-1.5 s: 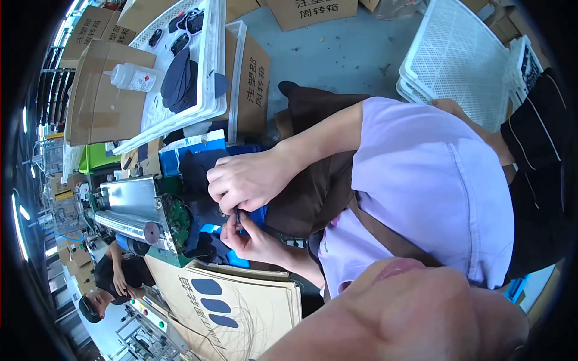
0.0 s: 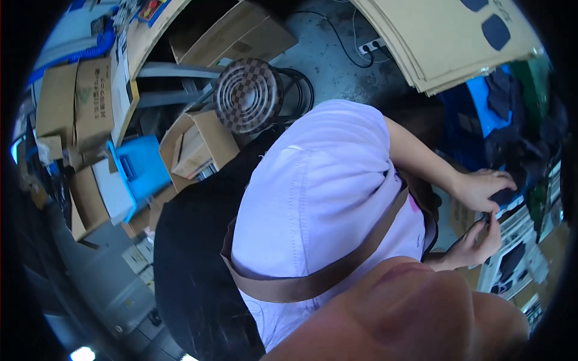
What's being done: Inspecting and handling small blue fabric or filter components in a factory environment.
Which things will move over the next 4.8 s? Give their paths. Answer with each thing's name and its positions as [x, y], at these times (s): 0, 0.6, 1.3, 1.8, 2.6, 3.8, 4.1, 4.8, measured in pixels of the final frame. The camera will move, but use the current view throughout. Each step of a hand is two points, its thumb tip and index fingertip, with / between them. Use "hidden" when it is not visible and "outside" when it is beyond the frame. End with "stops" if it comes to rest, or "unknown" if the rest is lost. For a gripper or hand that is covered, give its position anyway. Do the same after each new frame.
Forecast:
small dark blue fabric piece: [486, 221] [483, 209] [493, 226] [504, 196] [498, 205] [463, 273] [464, 276] [476, 269]
left hand: [494, 208]/[510, 187] [506, 192]/[511, 190] [487, 214]/[494, 212] [494, 192]/[499, 191] [489, 195]/[494, 196] [464, 266]/[468, 267] [465, 268]/[470, 271] [472, 265]/[475, 264]
right hand: [480, 223]/[492, 214] [481, 227]/[490, 223] [488, 229]/[494, 224] [504, 206]/[510, 199] [492, 213]/[499, 201] [452, 299]/[461, 299] [455, 294]/[464, 295] [464, 273]/[476, 272]

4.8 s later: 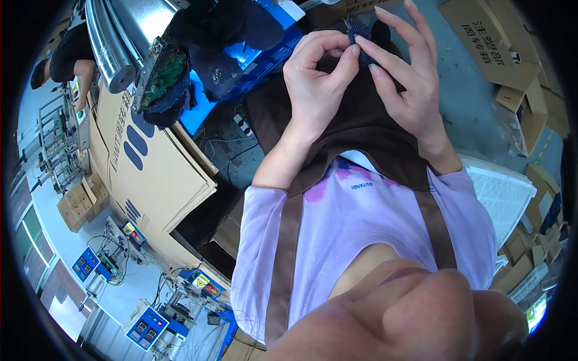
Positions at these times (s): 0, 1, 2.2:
left hand: [355, 53]/[352, 45] [346, 57]/[342, 52] [354, 57]/[351, 53]
right hand: [376, 62]/[360, 41] [387, 68]/[366, 46] [385, 66]/[358, 45]

